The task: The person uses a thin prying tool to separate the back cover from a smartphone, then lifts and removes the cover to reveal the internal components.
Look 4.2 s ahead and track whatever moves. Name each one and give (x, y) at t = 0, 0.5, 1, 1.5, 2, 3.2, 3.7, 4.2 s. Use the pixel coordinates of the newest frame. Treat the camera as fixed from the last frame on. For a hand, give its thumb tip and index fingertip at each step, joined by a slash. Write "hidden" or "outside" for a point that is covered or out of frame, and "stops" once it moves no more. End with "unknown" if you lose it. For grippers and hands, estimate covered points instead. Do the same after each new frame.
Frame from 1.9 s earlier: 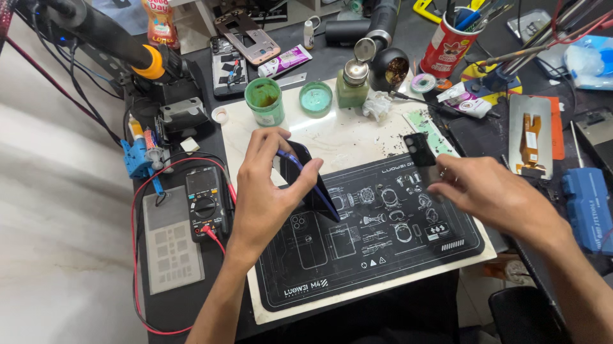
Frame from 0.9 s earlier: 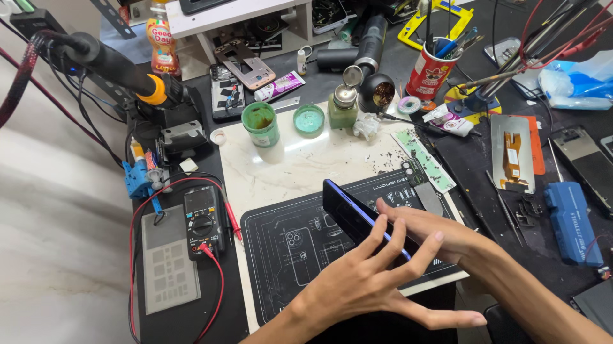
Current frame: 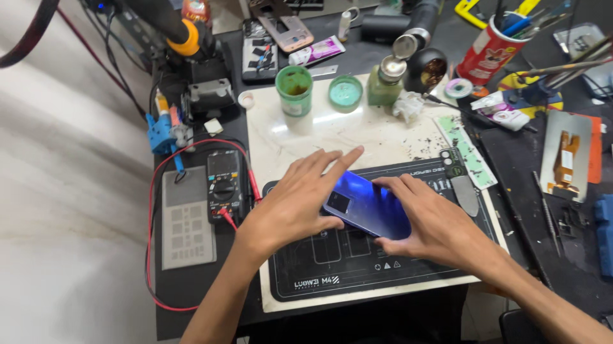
smartphone body: (369, 207) (362, 204) (364, 206) (370, 203) (374, 208) (386, 213) (379, 204) (367, 197)
blue phone back cover: (367, 204) (362, 201) (363, 203) (369, 200) (373, 196) (364, 198) (345, 194) (319, 189)
left hand: (340, 228)/(359, 146) (335, 230)/(337, 176) (337, 231)/(332, 173) (340, 231)/(334, 168) (339, 231)/(337, 167) (342, 231)/(336, 159) (343, 232)/(332, 155) (331, 228)/(322, 152)
right hand: (376, 248)/(373, 180) (380, 236)/(366, 175) (386, 234)/(378, 177) (389, 235)/(384, 173) (392, 230)/(382, 165) (377, 233)/(368, 171) (353, 229)/(345, 154) (336, 220)/(322, 127)

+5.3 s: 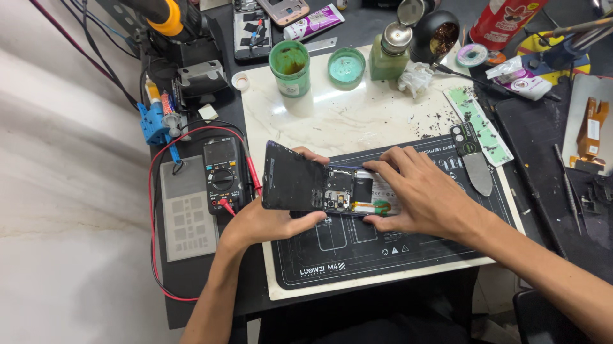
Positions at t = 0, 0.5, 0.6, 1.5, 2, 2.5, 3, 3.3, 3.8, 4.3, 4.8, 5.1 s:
smartphone body: (372, 193) (376, 191) (376, 191) (379, 186) (379, 180) (387, 185) (398, 193) (402, 196) (410, 202) (450, 195) (411, 182) (409, 177)
blue phone back cover: (294, 180) (293, 178) (294, 178) (286, 174) (270, 171) (270, 165) (279, 169) (279, 170) (286, 174) (220, 155) (259, 170) (294, 169)
left hand: (323, 216)/(319, 165) (331, 218)/(322, 161) (333, 216)/(321, 158) (333, 203)/(306, 153) (325, 189)/(293, 147) (325, 191)/(300, 143) (332, 200)/(312, 155) (333, 200)/(302, 147) (338, 205)/(309, 150) (277, 181)/(239, 120) (310, 214)/(291, 133) (341, 222)/(325, 138)
right hand: (370, 223)/(369, 164) (373, 222)/(378, 166) (373, 222)/(379, 165) (374, 217)/(386, 160) (372, 210)/(388, 157) (381, 217)/(397, 163) (391, 226)/(408, 171) (393, 230)/(410, 173) (402, 237)/(418, 177) (443, 226)/(465, 173) (407, 212)/(428, 159) (407, 205)/(428, 153)

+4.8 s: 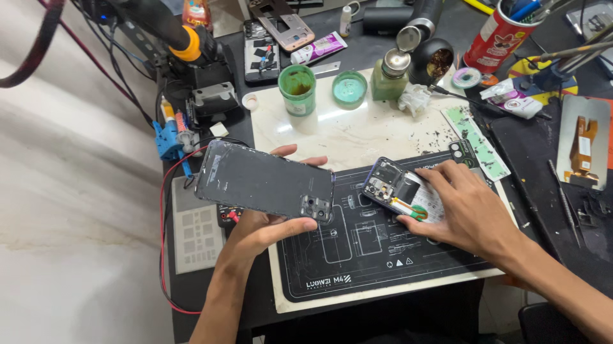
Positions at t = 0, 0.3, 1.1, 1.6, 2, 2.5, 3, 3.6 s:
smartphone body: (409, 194) (407, 189) (424, 197) stops
blue phone back cover: (265, 182) (298, 180) (377, 171) (378, 181) (365, 179) (353, 174) (344, 169) (342, 165)
blue electric glue remover tool: hidden outside outside outside outside (527, 237) (485, 240) (477, 239)
left hand: (313, 223)/(295, 147) (343, 231)/(327, 151) (410, 222)/(392, 156) (413, 222)/(391, 160) (400, 220)/(379, 155) (387, 200)/(379, 148) (380, 191)/(384, 159) (376, 191)/(383, 170)
right hand: (406, 222)/(425, 171) (406, 215)/(424, 166) (569, 214)/(609, 179) outside outside (549, 203)/(488, 196) (465, 255)/(473, 218) (454, 255)/(470, 219)

